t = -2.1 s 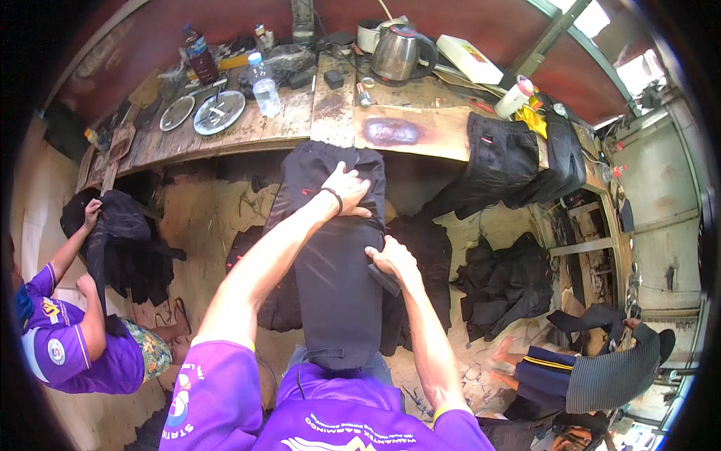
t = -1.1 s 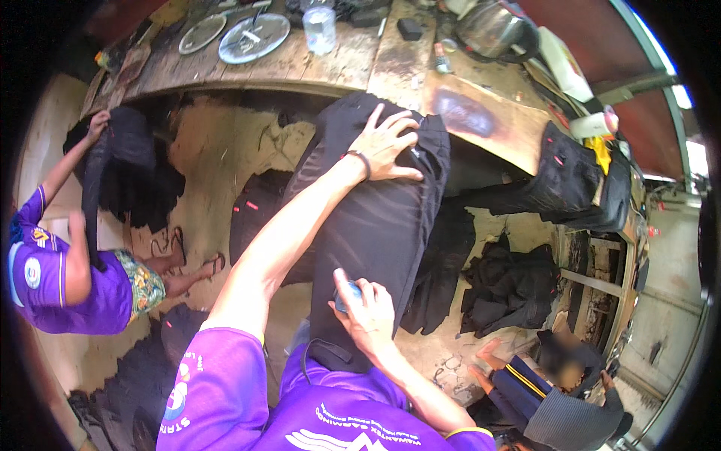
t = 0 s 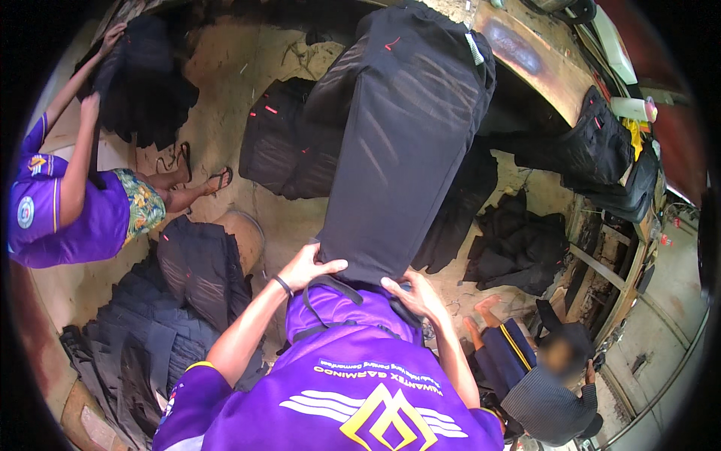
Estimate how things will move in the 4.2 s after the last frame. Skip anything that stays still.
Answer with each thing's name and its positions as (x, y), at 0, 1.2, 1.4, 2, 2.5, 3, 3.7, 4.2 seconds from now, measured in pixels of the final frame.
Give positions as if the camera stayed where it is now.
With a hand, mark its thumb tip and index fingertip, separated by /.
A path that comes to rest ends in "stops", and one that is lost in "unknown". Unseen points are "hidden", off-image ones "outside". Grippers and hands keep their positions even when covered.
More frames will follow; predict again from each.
black trousers: (400, 141) (396, 156) (395, 167) (390, 162) (388, 155) (394, 139) (406, 123) (405, 125)
sanding block with blue handle: (406, 302) (386, 286) (384, 297) (421, 270) (417, 279) (444, 220) (477, 148) (408, 198)
left hand: (345, 261)/(340, 255) (332, 282)/(325, 273) (341, 275)/(349, 262) (326, 249)/(350, 241) (320, 276)/(325, 279) (314, 154)/(308, 143) (407, 64)/(356, 60) (445, 93)/(446, 57)
right hand: (385, 283)/(397, 285) (377, 271)/(384, 270) (379, 283)/(384, 282) (409, 257)/(419, 242) (407, 261)/(419, 245) (439, 184)/(456, 183) (467, 107)/(476, 125) (371, 190)/(406, 166)

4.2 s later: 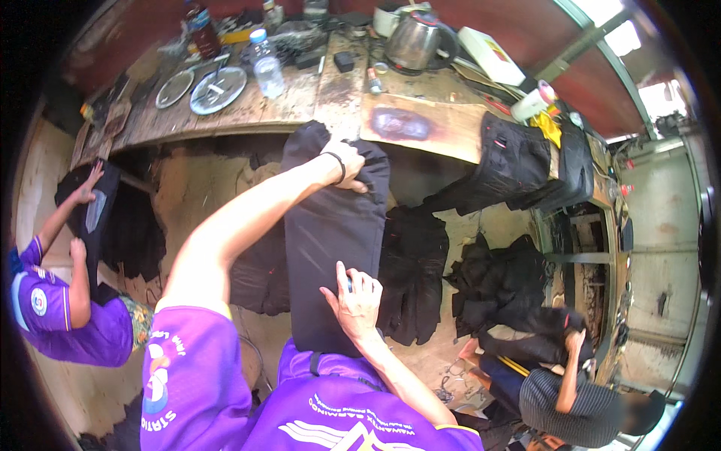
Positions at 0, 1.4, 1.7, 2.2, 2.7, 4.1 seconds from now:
black trousers: (336, 231) (341, 220) (331, 248) (334, 234) (338, 217) (335, 245)
sanding block with blue handle: (351, 289) (312, 299) (324, 207) (342, 192) (335, 252) (353, 373)
left hand: (358, 192)/(352, 159) (373, 154)/(356, 130) (372, 155)/(352, 132) (373, 153)/(349, 132) (370, 150)/(355, 126) (374, 149)/(363, 115)
right hand: (322, 291)/(341, 265) (311, 306)/(313, 283) (320, 265)/(323, 241) (331, 254)/(336, 232) (325, 265)/(333, 244) (341, 367)/(348, 354)

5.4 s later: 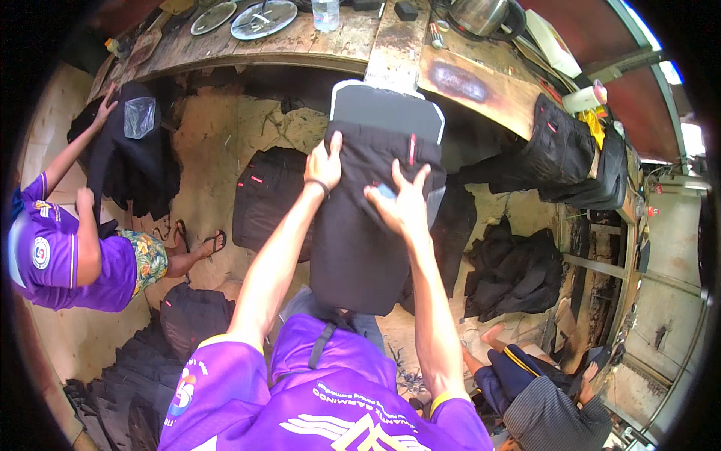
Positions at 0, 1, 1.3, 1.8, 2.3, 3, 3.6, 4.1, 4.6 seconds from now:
black trousers: (366, 220) (378, 168) (376, 174) (378, 170) (373, 177) (385, 169) (377, 183) (383, 188) (364, 235)
sanding block with blue handle: (385, 198) (408, 178) (414, 141) (415, 156) (397, 157) (381, 255) (453, 180) (448, 167) (418, 306)
left hand: (339, 135)/(331, 139) (426, 116)/(409, 77) (427, 107)/(401, 87) (428, 106)/(402, 82) (429, 100)/(404, 81) (430, 101)/(401, 79) (368, 103)/(349, 86) (366, 162)/(348, 139) (349, 289)/(333, 269)
right hand: (364, 194)/(397, 163) (397, 177)/(422, 162) (399, 147)/(419, 133) (400, 163)/(416, 150) (384, 188)/(399, 173) (374, 252)/(389, 229) (451, 159)/(453, 155) (436, 140)/(437, 121) (409, 286)/(414, 284)

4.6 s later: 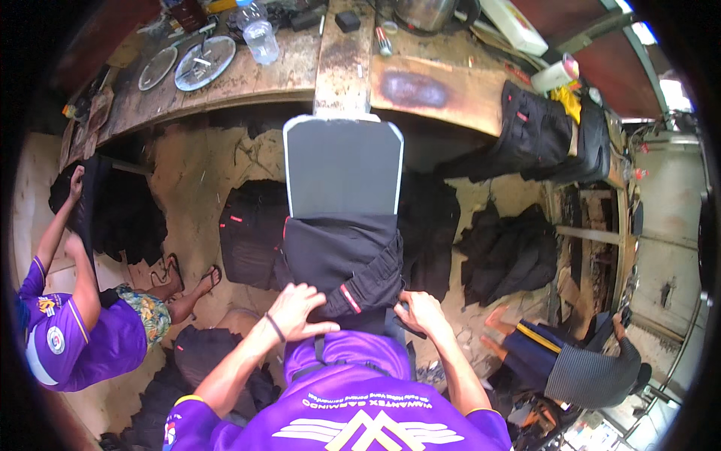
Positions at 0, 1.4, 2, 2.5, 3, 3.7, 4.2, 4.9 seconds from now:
black trousers: (344, 265) (349, 278) (348, 212) (350, 200) (354, 200) (349, 199) (355, 203) (356, 194)
sanding block with blue handle: (408, 320) (408, 316) (418, 172) (363, 236) (364, 259) (346, 273) (335, 303) (319, 292)
left hand: (337, 322)/(320, 304) (322, 279)/(307, 277) (376, 154)/(336, 104) (388, 123)/(366, 103) (387, 114)/(362, 93) (392, 111)/(367, 93) (399, 112)/(372, 93) (398, 112)/(371, 92)
right hand: (396, 304)/(402, 300) (403, 295)/(406, 286) (409, 156)/(421, 154) (351, 236)/(369, 219) (355, 242)/(367, 228) (341, 260)/(350, 246) (329, 284)/(337, 269) (315, 279)/(321, 265)

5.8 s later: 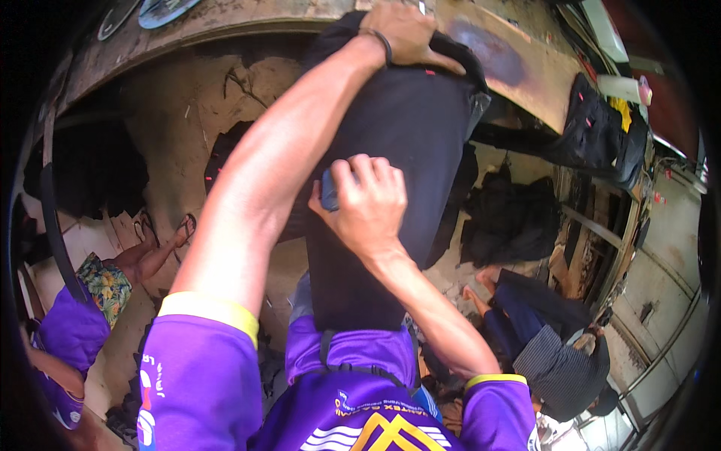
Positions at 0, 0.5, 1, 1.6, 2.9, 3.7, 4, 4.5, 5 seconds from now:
black trousers: (389, 158) (371, 172) (362, 205) (307, 257) (349, 179) (359, 188) (366, 197) (355, 185) (365, 216)
sanding block with blue handle: (330, 189) (372, 260) (365, 337) (346, 336) (376, 157) (322, 280) (320, 295) (374, 220) (333, 330)
left hand: (460, 74)/(420, 35) (448, 66)/(415, 24) (340, 56)/(286, 30) (227, 197)/(212, 183) (436, 136)/(415, 89) (451, 133)/(412, 84) (451, 131)/(412, 83) (448, 120)/(408, 75) (420, 121)/(390, 80)
right hand: (320, 222)/(334, 204) (365, 250)/(382, 243) (366, 332)/(368, 326) (342, 335)/(367, 300) (357, 172)/(389, 153) (311, 260)/(330, 240) (315, 273)/(332, 255) (338, 261)/(358, 246) (324, 336)/(339, 316)

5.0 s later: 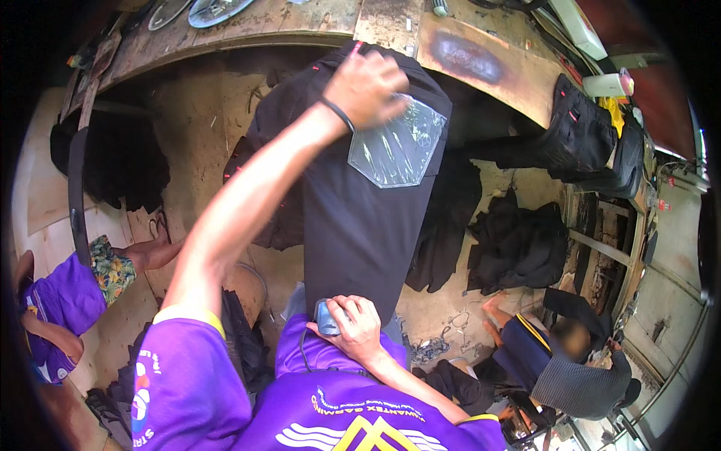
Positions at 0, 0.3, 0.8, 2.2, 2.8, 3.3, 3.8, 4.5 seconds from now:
black trousers: (363, 197) (360, 191) (366, 188) (368, 192) (339, 232) (352, 263) (366, 179) (362, 198)
sanding block with blue handle: (327, 317) (336, 294) (350, 250) (363, 312) (376, 373) (361, 313) (390, 125) (410, 137)
left hand: (411, 113)/(386, 81) (429, 140)/(395, 111) (432, 136)/(399, 108) (434, 127)/(432, 81) (376, 262)/(358, 252) (312, 240)/(300, 223) (329, 50)/(319, 52) (378, 98)/(354, 85)
right hand: (318, 323)/(334, 302) (324, 295)/(338, 270) (345, 247)/(358, 231) (350, 309)/(386, 288) (365, 365)/(382, 356) (346, 304)/(375, 263) (382, 106)/(398, 89) (421, 109)/(421, 99)

